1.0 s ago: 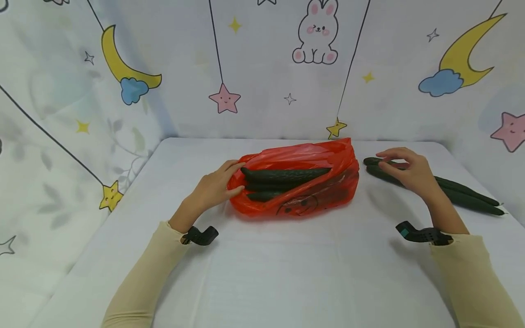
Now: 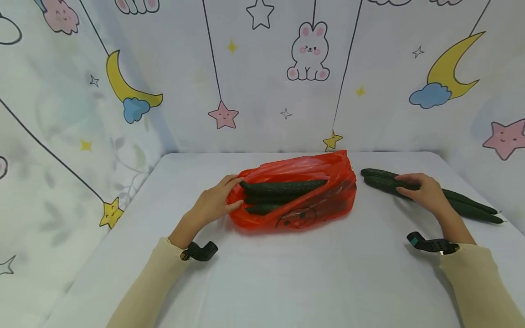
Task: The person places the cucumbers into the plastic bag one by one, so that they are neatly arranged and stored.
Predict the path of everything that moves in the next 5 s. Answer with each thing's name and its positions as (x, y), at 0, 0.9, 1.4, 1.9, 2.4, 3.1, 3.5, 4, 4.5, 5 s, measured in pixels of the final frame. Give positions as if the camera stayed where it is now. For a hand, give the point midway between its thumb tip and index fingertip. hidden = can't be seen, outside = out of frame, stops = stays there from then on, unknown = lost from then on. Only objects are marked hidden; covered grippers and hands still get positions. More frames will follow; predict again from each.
long dark green cucumber: (432, 199) (431, 199) (430, 201) (429, 200) (426, 196) (420, 184) (413, 181) (396, 178) (372, 166) (344, 160)
right hand: (400, 184) (401, 189) (402, 189) (401, 187) (399, 182) (395, 170) (393, 167) (376, 162) (361, 152) (334, 148)

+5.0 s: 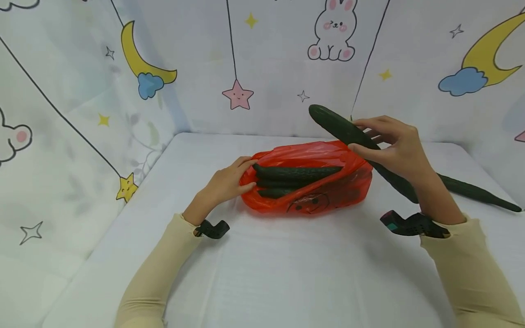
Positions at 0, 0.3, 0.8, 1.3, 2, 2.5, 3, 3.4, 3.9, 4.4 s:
long dark green cucumber: (369, 149) (350, 144) (316, 137) (286, 132) (277, 147) (289, 161) (301, 172) (306, 175) (306, 181) (307, 184)
right hand: (357, 135) (339, 132) (310, 127) (284, 128) (270, 138) (275, 157) (289, 168) (295, 174) (290, 180) (290, 183)

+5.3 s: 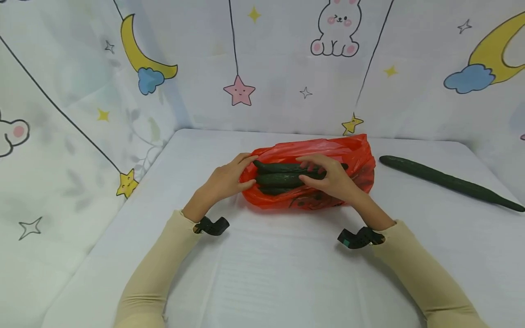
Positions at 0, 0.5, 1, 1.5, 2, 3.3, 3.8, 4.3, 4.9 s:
long dark green cucumber: (452, 182) (452, 182) (452, 182) (452, 182) (452, 182) (451, 182) (453, 182) (456, 176) (448, 166)
right hand: (302, 170) (316, 170) (349, 168) (384, 168) (403, 167) (429, 170) (429, 171) (433, 168) (429, 155)

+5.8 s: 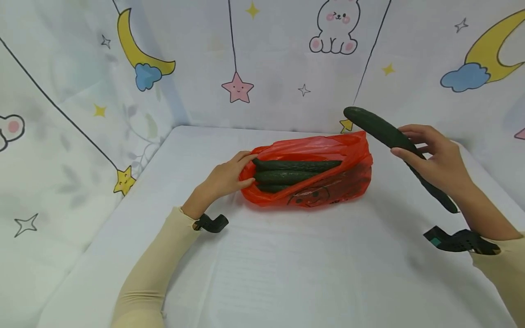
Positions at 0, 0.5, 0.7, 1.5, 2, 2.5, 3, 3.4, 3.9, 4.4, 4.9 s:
long dark green cucumber: (410, 151) (382, 139) (371, 135) (332, 115) (316, 114) (310, 105) (305, 110) (303, 121) (308, 132) (308, 143) (302, 152)
right hand: (401, 140) (380, 132) (372, 130) (337, 115) (323, 114) (318, 106) (313, 109) (310, 121) (309, 133) (309, 144) (301, 152)

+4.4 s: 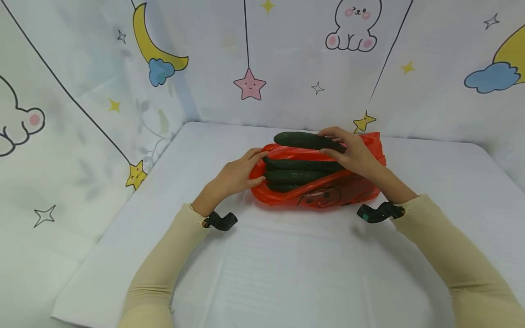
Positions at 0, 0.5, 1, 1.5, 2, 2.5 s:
long dark green cucumber: (322, 143) (315, 152) (315, 153) (315, 158) (315, 159) hidden
right hand: (322, 144) (313, 152) stops

